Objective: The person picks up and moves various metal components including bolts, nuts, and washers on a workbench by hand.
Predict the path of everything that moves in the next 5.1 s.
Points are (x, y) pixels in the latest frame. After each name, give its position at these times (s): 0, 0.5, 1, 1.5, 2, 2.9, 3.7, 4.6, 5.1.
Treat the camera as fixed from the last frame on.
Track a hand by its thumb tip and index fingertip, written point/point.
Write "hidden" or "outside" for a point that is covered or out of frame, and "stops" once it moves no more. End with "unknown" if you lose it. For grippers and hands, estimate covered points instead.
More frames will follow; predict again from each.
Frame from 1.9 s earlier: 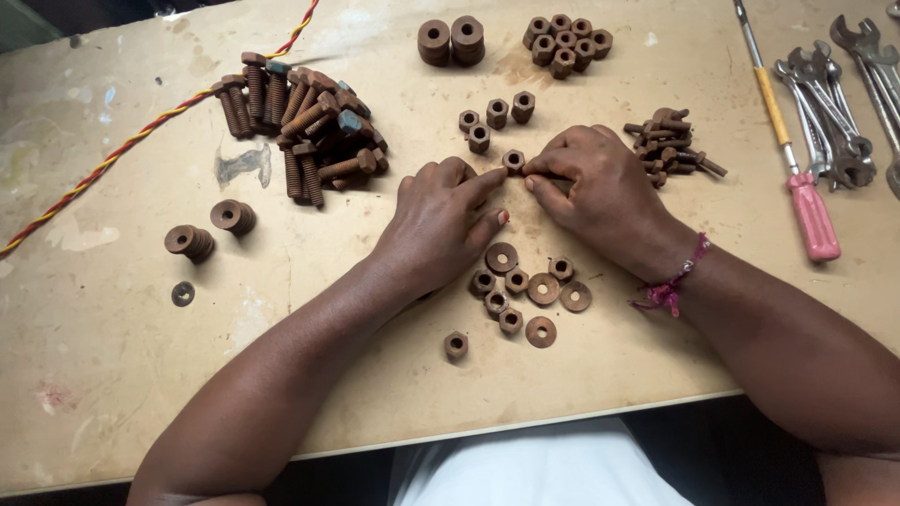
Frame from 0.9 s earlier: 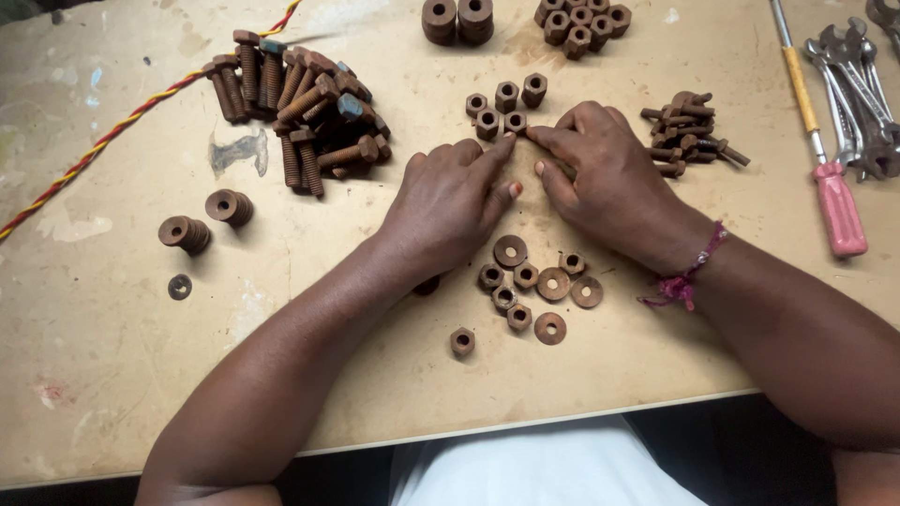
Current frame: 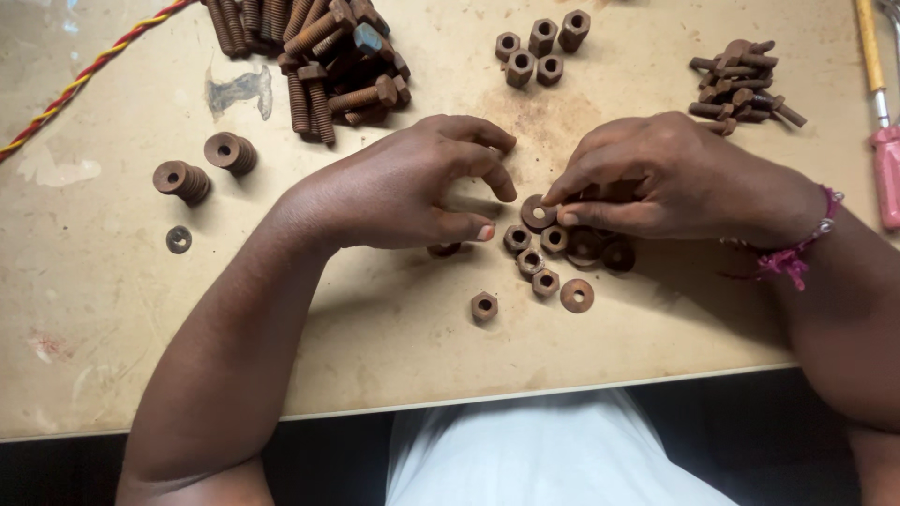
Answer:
rusty flat washer: (537, 212) (542, 216) (543, 171) (551, 169) (540, 161) (534, 160) (396, 217) (139, 160) (194, 160)
left hand: (490, 235)/(501, 193) (485, 203)/(499, 192) (538, 182)/(512, 169) (541, 163)/(528, 156) (528, 160)/(526, 142) (532, 163)/(521, 146) (419, 244)/(400, 205) (177, 187)/(148, 136) (224, 187)/(202, 148)
right hand: (572, 218)/(552, 200) (555, 223)/(533, 199) (550, 170)/(563, 159) (539, 196)/(563, 176) (543, 187)/(549, 172) (544, 170)/(550, 155) (449, 217)/(445, 201) (215, 157)/(178, 131) (260, 185)/(245, 143)

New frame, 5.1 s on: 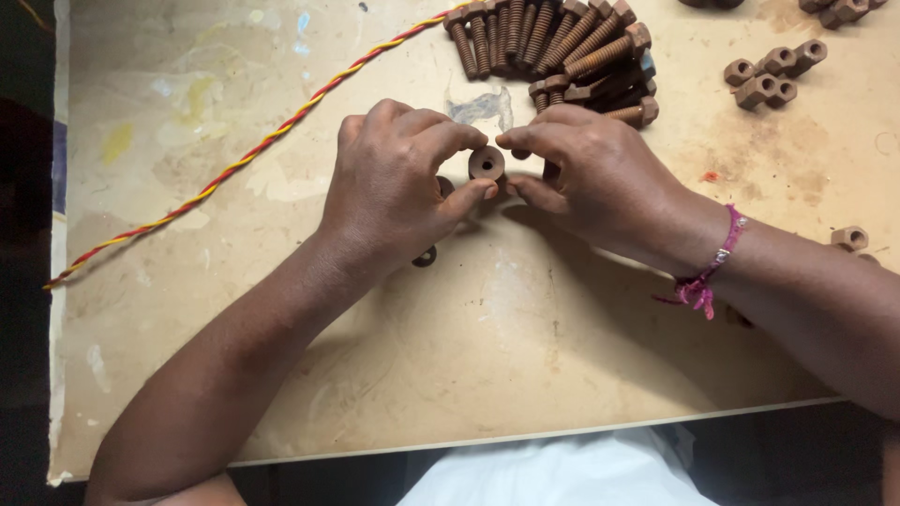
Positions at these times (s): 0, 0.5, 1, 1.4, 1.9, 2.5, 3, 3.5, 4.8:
left hand: (483, 189)/(475, 151) (489, 193)/(479, 149) (485, 196)/(472, 152) (476, 220)/(457, 141) (447, 224)/(435, 179) (439, 228)/(436, 154) (629, 252)/(628, 227) (742, 235)/(736, 215) (744, 274)/(743, 243)
right hand: (514, 189)/(504, 147) (504, 195)/(503, 151) (501, 191)/(501, 156) (492, 195)/(496, 152) (481, 200)/(468, 135) (515, 211)/(505, 139) (747, 220)/(735, 199) (829, 223)/(808, 198) (790, 290)/(772, 247)

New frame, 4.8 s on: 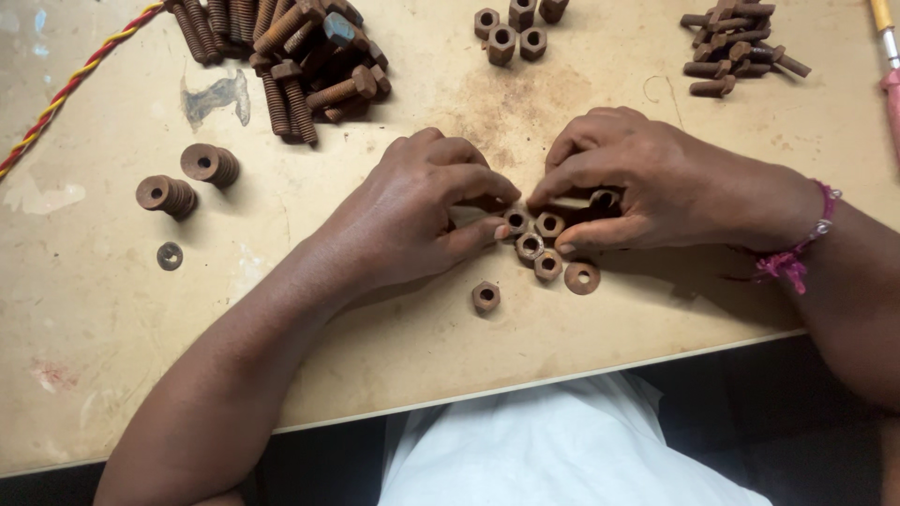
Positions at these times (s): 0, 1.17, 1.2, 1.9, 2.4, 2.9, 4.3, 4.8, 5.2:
rusty hex nut: (550, 224) (564, 130) (563, 128) (557, 113) (554, 94) (562, 25) (544, 23) (535, 22) (535, 22)
left hand: (502, 234)/(502, 201) (541, 151)/(539, 117) (541, 150)/(538, 115) (547, 141)/(536, 106) (539, 123)/(536, 89) (538, 117)/(533, 60) (534, 112)/(526, 49) (518, 113)/(529, 62) (487, 132)/(526, 92)
right hand: (564, 246)/(538, 201) (570, 151)/(562, 120) (571, 146)/(561, 117) (577, 130)/(566, 104) (567, 116)/(566, 89) (569, 46)/(573, 10) (555, 47)/(555, 8) (565, 57)/(567, 29) (562, 75)/(562, 47)

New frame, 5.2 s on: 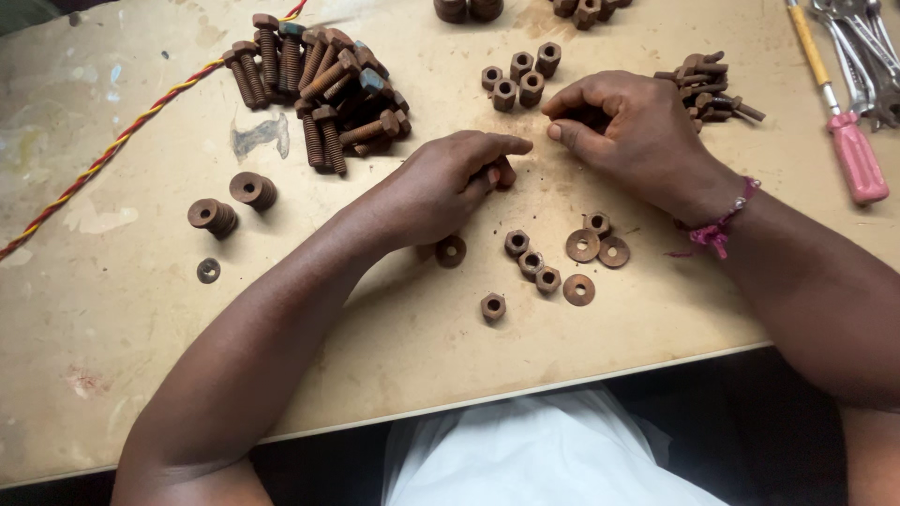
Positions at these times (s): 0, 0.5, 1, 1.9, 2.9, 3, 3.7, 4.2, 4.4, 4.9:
rusty flat washer: (450, 252) (450, 252) (450, 256) (483, 202) (498, 189) (496, 187) (500, 204) (495, 183) (494, 180) (485, 200)
left hand: (490, 177)/(523, 144) (462, 222)/(502, 186) (451, 268)/(483, 227) (484, 202)/(477, 194) (494, 206)/(491, 181) (491, 202)/(487, 181) (487, 223)/(479, 213) (485, 200)/(480, 184) (486, 196)/(480, 178) (477, 219)/(472, 191)
right hand: (554, 130)/(553, 108) (542, 151)/(542, 134) (534, 167)/(535, 152) (520, 194)/(515, 175) (514, 194)/(512, 174) (517, 194)/(511, 171) (521, 205)/(518, 192) (517, 199)/(504, 162) (517, 202)/(501, 163) (503, 217)/(493, 177)

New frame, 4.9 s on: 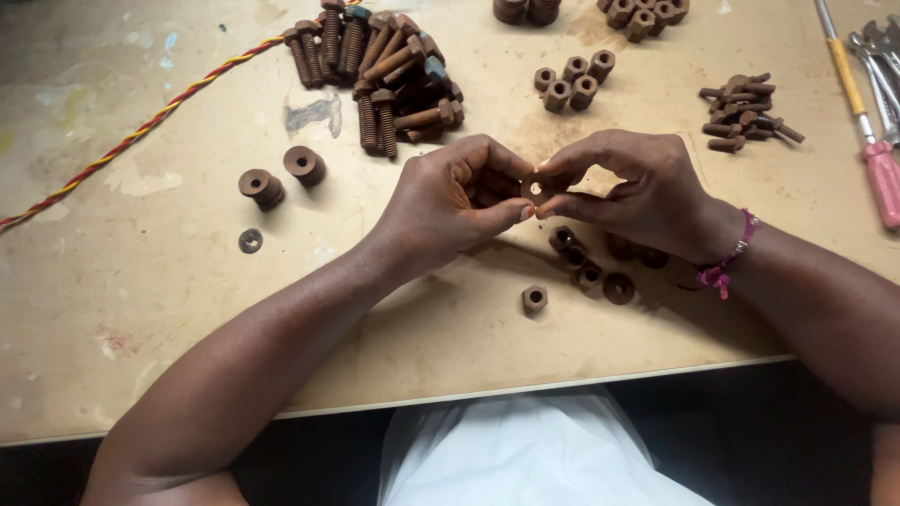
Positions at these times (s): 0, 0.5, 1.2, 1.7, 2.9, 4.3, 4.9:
rusty flat washer: (536, 188) (475, 202) (295, 152) (291, 157) (305, 159) stops
left hand: (526, 207)/(523, 179) (473, 223)/(468, 190) (287, 170)/(285, 136) (306, 200)/(288, 151) (316, 192)/(298, 147) (569, 221)/(571, 210) (578, 209)/(582, 213)
right hand: (549, 208)/(545, 167) (495, 217)/(482, 180) (326, 171)/(302, 132) (316, 171)/(299, 139) (331, 169)/(309, 136) (625, 235)/(599, 206) (605, 247)/(605, 229)

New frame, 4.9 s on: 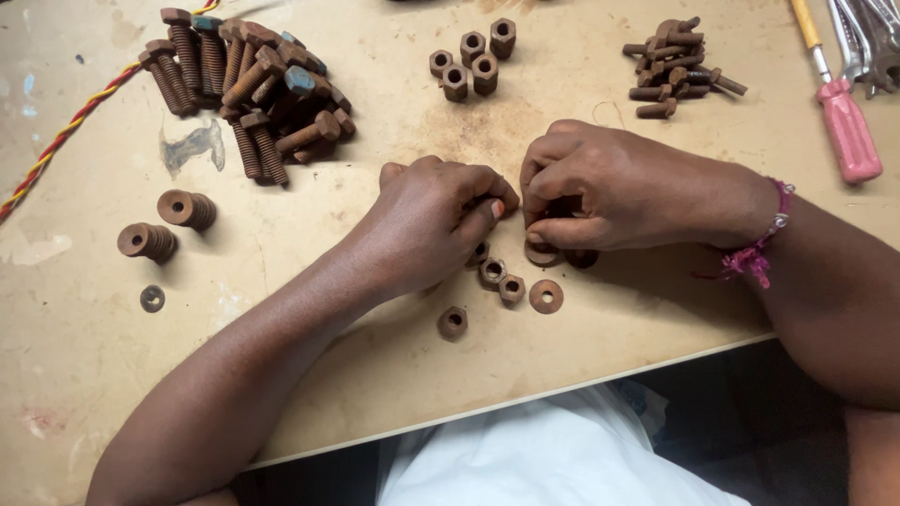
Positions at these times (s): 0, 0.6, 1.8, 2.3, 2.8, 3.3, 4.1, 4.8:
rusty flat washer: (541, 249) (516, 169) (497, 163) (496, 169) (475, 201) (317, 246) (117, 230) (147, 227)
left hand: (499, 206)/(508, 208) (498, 179)/(495, 188) (494, 193)/(484, 145) (480, 175)/(478, 179) (459, 219)/(453, 204) (310, 270)/(300, 235) (146, 250)/(98, 198) (174, 252)/(147, 208)
right hand: (534, 245)/(535, 223) (518, 156)/(529, 144) (513, 187)/(510, 137) (517, 172)/(508, 168) (503, 202)/(494, 190) (354, 259)/(336, 239) (159, 237)/(132, 225) (175, 261)/(158, 223)

